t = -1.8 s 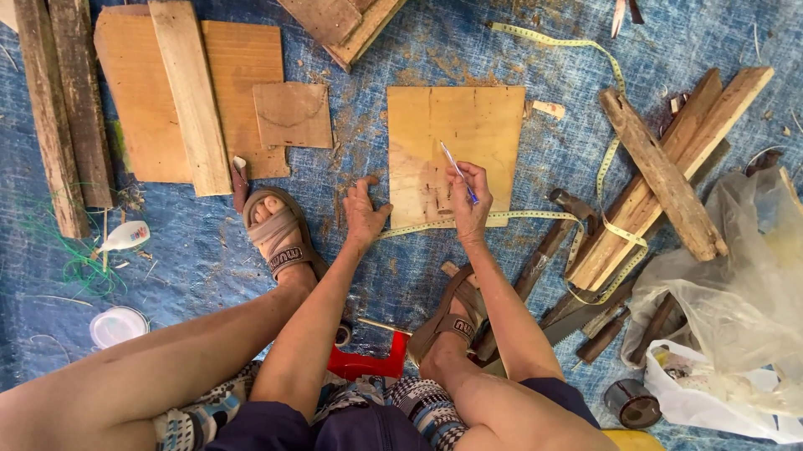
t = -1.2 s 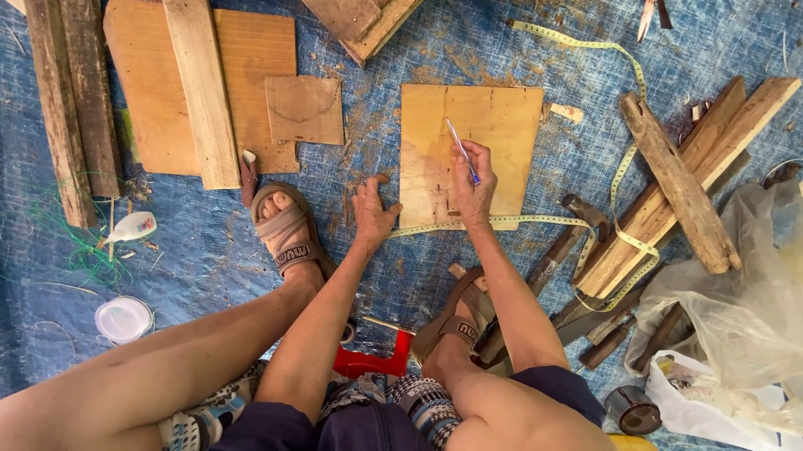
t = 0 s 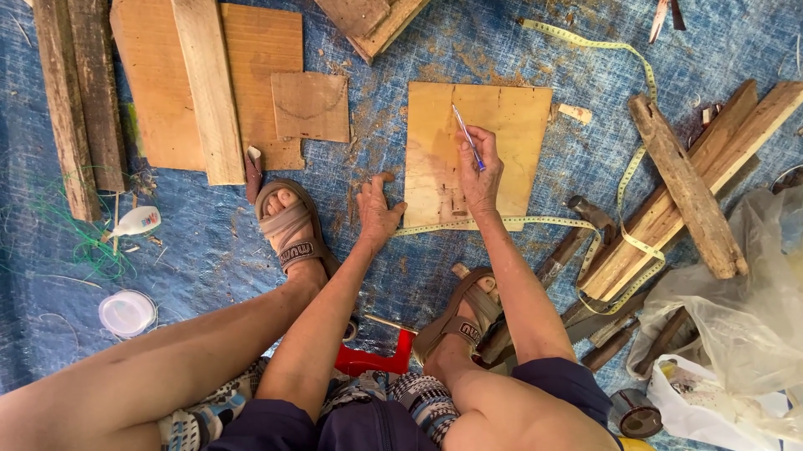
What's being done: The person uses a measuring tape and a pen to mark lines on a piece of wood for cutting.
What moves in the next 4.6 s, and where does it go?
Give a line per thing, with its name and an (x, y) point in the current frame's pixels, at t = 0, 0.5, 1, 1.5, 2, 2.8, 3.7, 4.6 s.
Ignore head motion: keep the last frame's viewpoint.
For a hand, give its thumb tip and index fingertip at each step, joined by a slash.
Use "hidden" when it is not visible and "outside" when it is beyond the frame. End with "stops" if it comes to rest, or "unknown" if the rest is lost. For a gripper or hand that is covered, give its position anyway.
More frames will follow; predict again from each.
blue and white pen: (468, 137) (467, 139) (465, 140) (465, 142) (468, 156) (472, 137) (457, 175) (467, 185)
right hand: (465, 142)/(465, 130) (463, 143)/(463, 132) (462, 143)/(462, 133) (461, 144)/(460, 135) (466, 155)/(461, 150) (469, 138)/(468, 130) (454, 176)/(450, 170) (466, 187)/(461, 181)

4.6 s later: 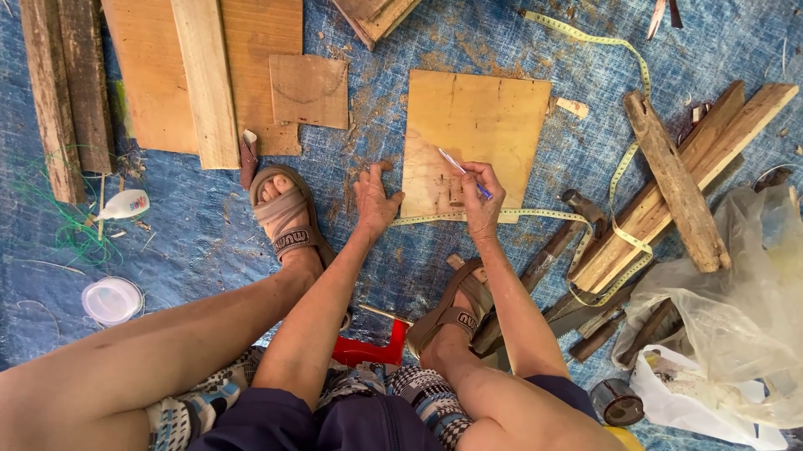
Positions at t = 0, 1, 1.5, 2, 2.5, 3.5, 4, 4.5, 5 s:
blue and white pen: (464, 173) (462, 187) (462, 176) (462, 176) (458, 196) (462, 173) (454, 178) (450, 186) (447, 200)
right hand: (463, 175)/(459, 169) (461, 186)/(456, 181) (460, 177)/(457, 171) (460, 179)/(456, 173) (454, 192)/(448, 188) (461, 176)/(457, 169) (454, 179)/(449, 173) (449, 187)/(444, 181) (444, 202)/(437, 196)

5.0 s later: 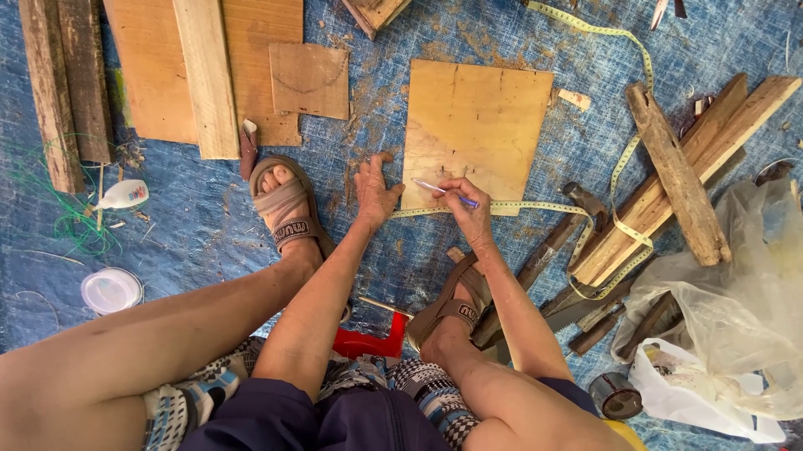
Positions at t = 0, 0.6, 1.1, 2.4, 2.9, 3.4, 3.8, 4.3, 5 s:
blue and white pen: (447, 193) (445, 200) (451, 210) (543, 265) (552, 221) (529, 184) (526, 183) (543, 174) (550, 154)
yellow measuring tape: (624, 154) (622, 157) (622, 158) (626, 171) (623, 171) (627, 167) stops
left hand: (403, 187)/(391, 159) (402, 186)/(390, 159) (402, 187)/(389, 159) (400, 211)/(398, 188) (404, 207)/(397, 164) (406, 206)/(400, 161) stops
right hand: (444, 195)/(437, 189) (441, 202)/(434, 197) (448, 211)/(439, 206) (546, 260)/(541, 248) (555, 219)/(552, 208) (525, 183)/(524, 173) (525, 183)/(522, 172) (540, 173)/(539, 162) (549, 154)/(549, 144)

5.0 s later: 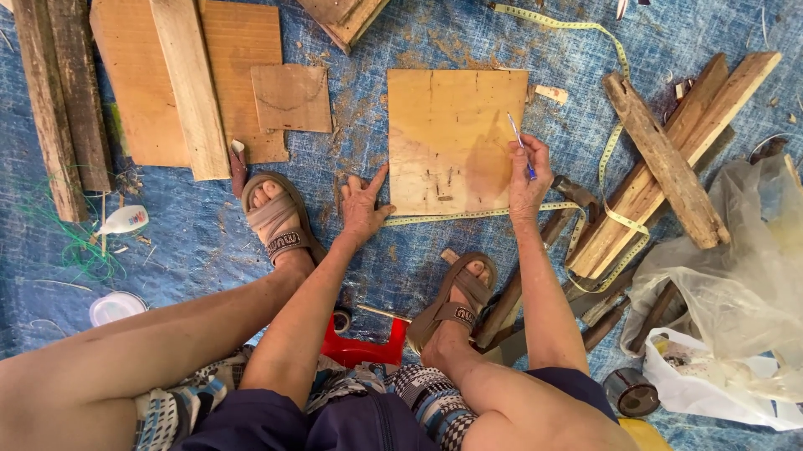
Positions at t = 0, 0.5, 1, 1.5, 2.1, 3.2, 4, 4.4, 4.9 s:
blue and white pen: (521, 145) (514, 142) (493, 126) (489, 122) (492, 121) (494, 122) (501, 125) (510, 148) (514, 159)
right hand: (519, 145)/(519, 136) (512, 141)/(512, 130) (488, 130)/(490, 115) (484, 126)/(486, 111) (487, 125)/(489, 111) (490, 123)/(492, 110) (498, 125)/(499, 113) (508, 145)/(508, 135) (510, 157)/(510, 147)

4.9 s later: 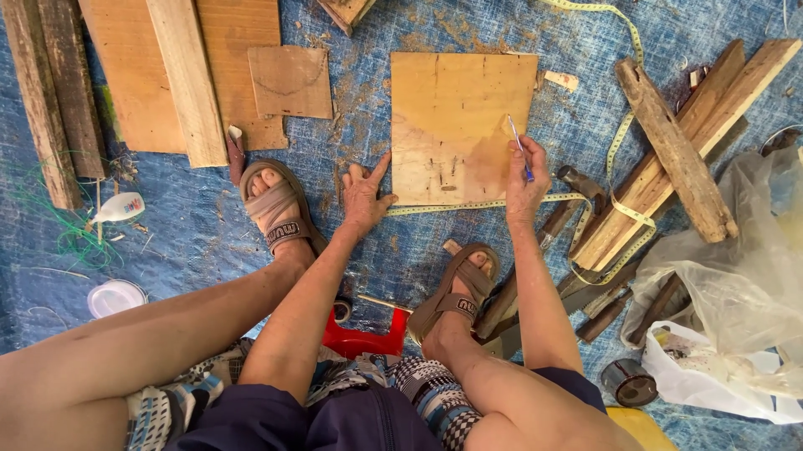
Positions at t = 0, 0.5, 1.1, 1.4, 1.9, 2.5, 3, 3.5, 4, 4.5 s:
blue and white pen: (521, 149) (508, 164) (509, 165) (514, 174) (518, 180) (517, 204) (509, 231) (503, 236) (517, 219) (478, 162)
right hand: (517, 148)/(517, 137) (507, 162)/(507, 152) (506, 166)/(505, 156) (513, 172)/(512, 162) (517, 181)/(517, 171) (517, 203)/(516, 194) (509, 228)/(508, 218) (509, 232)/(504, 226) (514, 205)/(512, 200) (483, 162)/(479, 159)

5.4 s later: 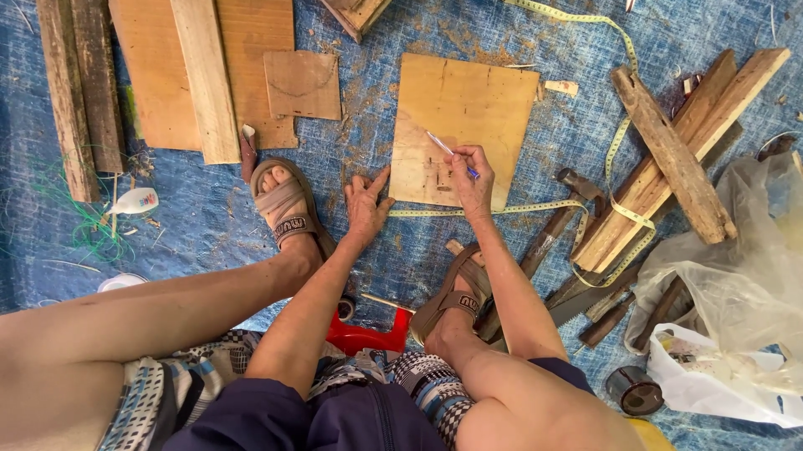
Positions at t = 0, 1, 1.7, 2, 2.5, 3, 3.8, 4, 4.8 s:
blue and white pen: (452, 154) (434, 192) (511, 202) (518, 164) (513, 165) (519, 204) (500, 235) (494, 236) (455, 224)
right hand: (454, 154)/(452, 152) (432, 190)/(428, 188) (508, 198)/(506, 195) (517, 165)/(516, 161) (513, 167)/(510, 162) (519, 204)/(515, 201) (500, 235)/(496, 232) (495, 235)/(490, 231) (459, 223)/(453, 219)

